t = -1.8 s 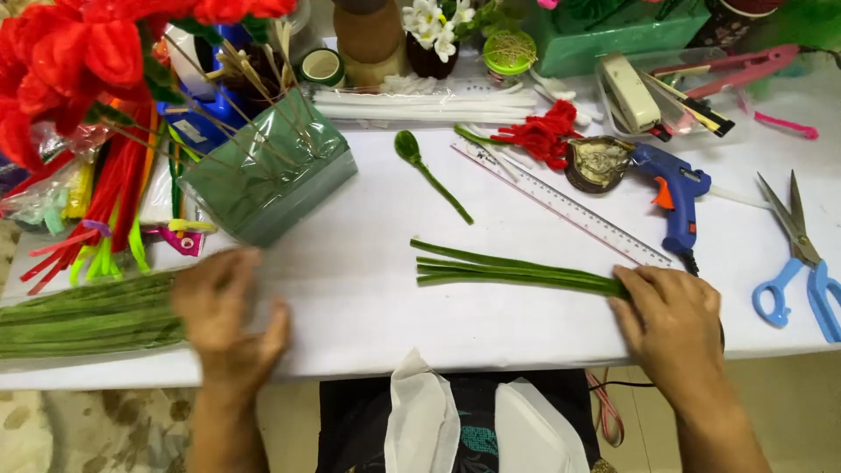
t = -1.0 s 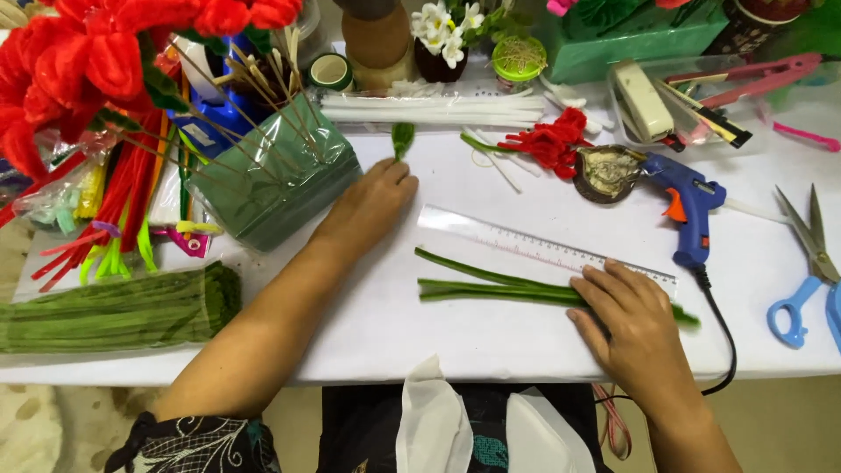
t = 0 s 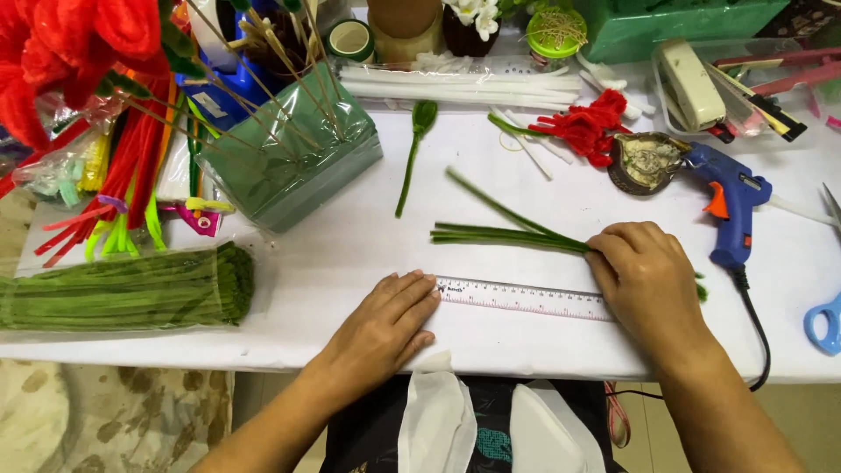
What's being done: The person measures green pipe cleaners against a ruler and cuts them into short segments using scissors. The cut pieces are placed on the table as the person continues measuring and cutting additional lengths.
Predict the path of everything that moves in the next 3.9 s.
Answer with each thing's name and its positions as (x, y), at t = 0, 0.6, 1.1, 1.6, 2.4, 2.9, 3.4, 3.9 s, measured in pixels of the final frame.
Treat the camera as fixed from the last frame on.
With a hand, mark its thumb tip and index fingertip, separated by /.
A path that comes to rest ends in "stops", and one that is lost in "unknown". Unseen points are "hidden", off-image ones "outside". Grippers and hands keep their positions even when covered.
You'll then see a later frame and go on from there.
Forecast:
clear plastic ruler: (562, 304) (546, 295) stops
green pipe cleaner: hidden (577, 236) (569, 248) (554, 288) stops
small bunch of green pipe cleaners: (568, 243) (571, 238) (579, 211) stops
left hand: (435, 334)/(438, 296) (467, 333)/(464, 305) (469, 344)/(463, 300) (490, 371)/(478, 296) (494, 386)/(467, 287) stops
right hand: (593, 252)/(591, 244) (608, 241)/(604, 226) (586, 259)/(577, 241) (579, 295)/(563, 277) (573, 296)/(559, 276) (572, 293)/(559, 273) (559, 297)/(547, 285) (559, 296)/(547, 284)

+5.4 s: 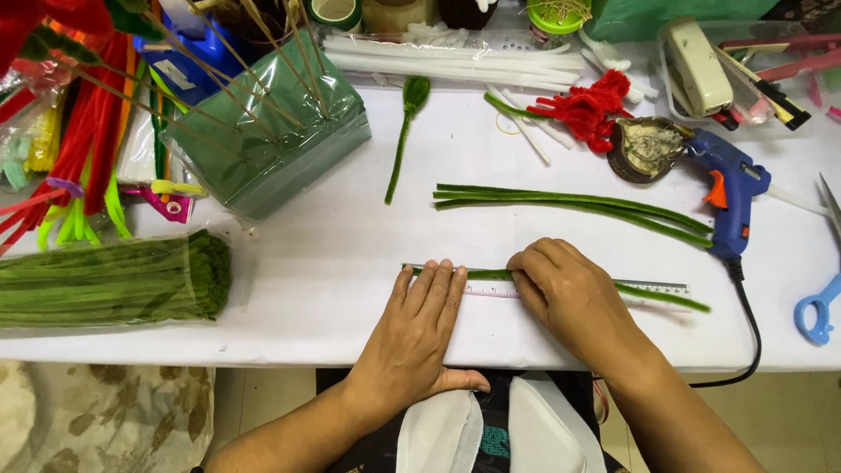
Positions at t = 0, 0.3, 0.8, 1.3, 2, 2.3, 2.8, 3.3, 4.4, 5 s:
green pipe cleaner: (557, 280) (557, 280) (557, 283) (557, 282) (523, 300) (509, 295) (462, 284) (453, 277) (457, 270) (454, 270)
left hand: (493, 392)/(462, 269) (492, 391)/(461, 270) (492, 393)/(461, 271) (492, 394)/(460, 272) (476, 309)/(481, 293) (476, 304)/(468, 294) (405, 281)/(398, 283) (403, 295)/(389, 281) (413, 293)/(403, 273) (415, 293)/(403, 274)
right hand: (515, 273)/(514, 270) (502, 278)/(501, 271) (503, 274)/(498, 269) (501, 272)/(496, 273) (492, 288)/(492, 283) (478, 291)/(480, 283) (485, 292)/(481, 289) (483, 287)/(475, 279) (510, 271)/(507, 266) (503, 271)/(498, 270)

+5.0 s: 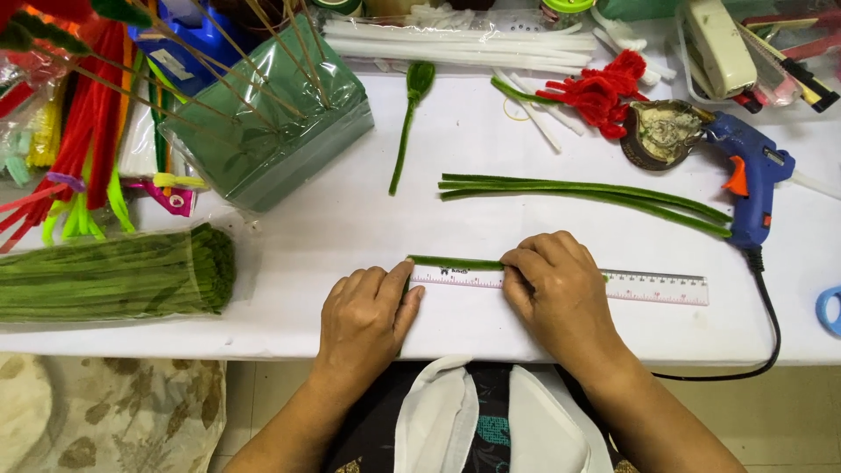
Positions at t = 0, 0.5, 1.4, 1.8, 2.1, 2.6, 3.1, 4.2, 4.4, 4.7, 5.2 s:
green pipe cleaner: (460, 263) (469, 280) (403, 184) (434, 101) (445, 123) (436, 114) (457, 113) (485, 127) stops
green pipe cleaner: hidden hidden hidden hidden hidden (670, 255) (668, 263) (577, 278) (574, 277) stops
left hand: (420, 287)/(408, 267) (461, 288)/(459, 265) (410, 189)/(419, 177) (447, 102)/(459, 97) (444, 99)/(464, 73) (405, 160)/(395, 155) (401, 136)/(398, 90) (480, 351)/(459, 288) (489, 359)/(464, 283) (495, 369)/(458, 273) (496, 372)/(457, 271)
right hand: (510, 264)/(505, 263) (496, 276)/(492, 276) (549, 205)/(542, 201) (540, 188)/(544, 189) (564, 187)/(561, 191) (594, 244)/(584, 233) (584, 238)/(574, 231) (507, 279)/(495, 268) stops

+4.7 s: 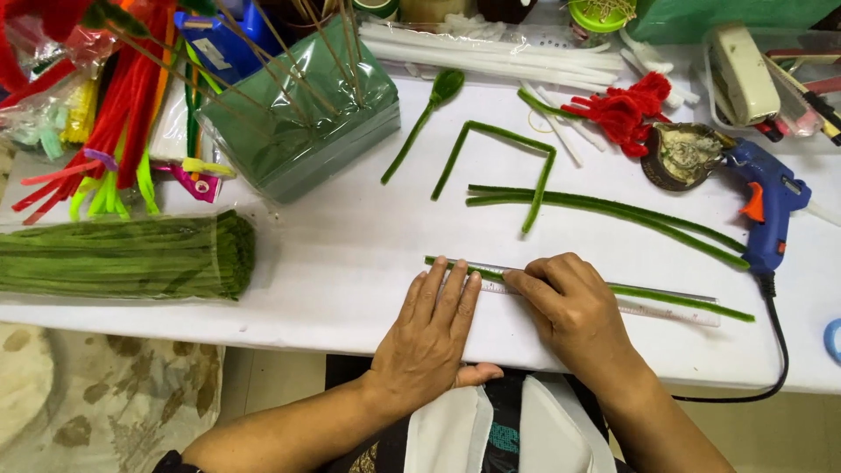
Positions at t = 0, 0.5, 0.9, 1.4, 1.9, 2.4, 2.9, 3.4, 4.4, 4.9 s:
green pipe cleaner: (589, 286) (589, 285) (584, 283) (590, 287) (593, 290) (589, 289) (586, 290) (582, 294) (479, 273) (479, 268)
left hand: (506, 375)/(477, 277) (506, 377)/(476, 275) (511, 390)/(474, 272) (514, 383)/(471, 269) (515, 384)/(470, 270) (506, 389)/(471, 269) (506, 350)/(468, 268) (506, 289)/(510, 279) (422, 281)/(420, 268) (421, 274)/(423, 266)
right hand: (519, 283)/(509, 274) (520, 282)/(508, 273) (531, 280)/(530, 270) (529, 276)/(527, 264) (529, 269)/(526, 269) (529, 269)/(524, 269) (529, 274)/(528, 272) (530, 276)/(528, 274) (513, 280)/(501, 277) (511, 277)/(501, 275)

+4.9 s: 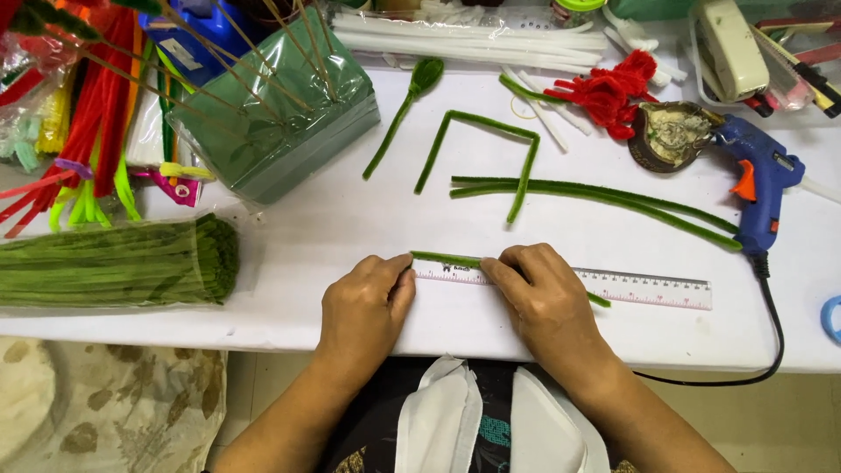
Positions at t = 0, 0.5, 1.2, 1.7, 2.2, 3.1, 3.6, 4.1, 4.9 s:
green pipe cleaner: (464, 260) (466, 259) (465, 259) (465, 259) (467, 260) (464, 259) (463, 259) (447, 260) (496, 135)
left hand: (406, 269)/(408, 261) (403, 274)/(409, 263) (403, 274)/(409, 265) (403, 277)/(409, 266) (403, 275)/(408, 266) (404, 276)/(408, 265) (426, 274)/(422, 248) (480, 260)/(484, 253) (493, 145)/(498, 120)
right hand: (497, 268)/(487, 267) (514, 265)/(510, 260) (511, 266)/(509, 263) (509, 264)/(503, 259) (534, 253)/(527, 249) (511, 260)/(510, 260) (509, 260)/(507, 262) (501, 240)/(494, 248) (538, 141)/(536, 139)

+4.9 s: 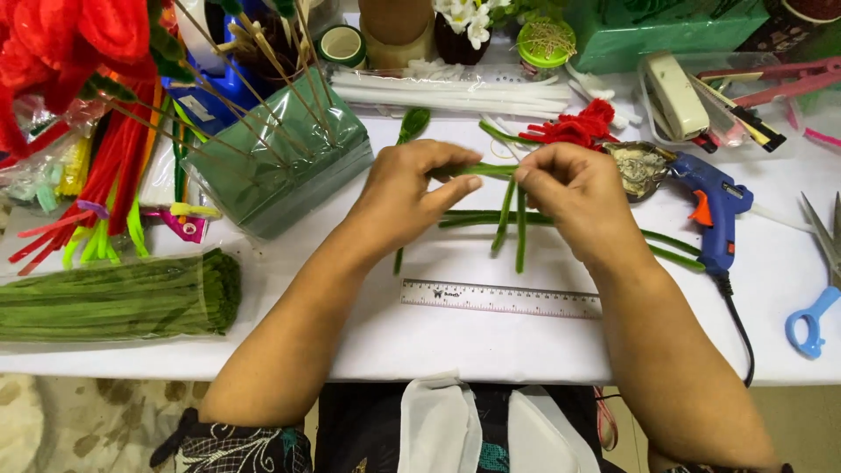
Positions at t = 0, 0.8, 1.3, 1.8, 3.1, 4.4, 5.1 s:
green pipe cleaner: (472, 158) (472, 158) (472, 158) (501, 128) stops
green pipe cleaner: (478, 169) (466, 146) (490, 152) (514, 128) stops
green pipe cleaner: hidden (574, 216) (568, 216) (604, 199) (539, 304) (538, 291) (540, 294)
small bunch of green pipe cleaners: (576, 223) (574, 220) (568, 223) (579, 232) (624, 263) stops
left hand: (475, 179)/(478, 157) (425, 154)/(422, 147) (486, 224)/(494, 201) (471, 175)/(475, 169) (490, 389)/(462, 296) (499, 398)/(457, 286) (499, 396)/(459, 286)
right hand: (515, 174)/(514, 172) (541, 214)/(538, 206) (533, 210)/(527, 206) (562, 201)/(553, 194) (496, 300)/(490, 291) (517, 291)/(510, 284) (500, 289)/(499, 282)

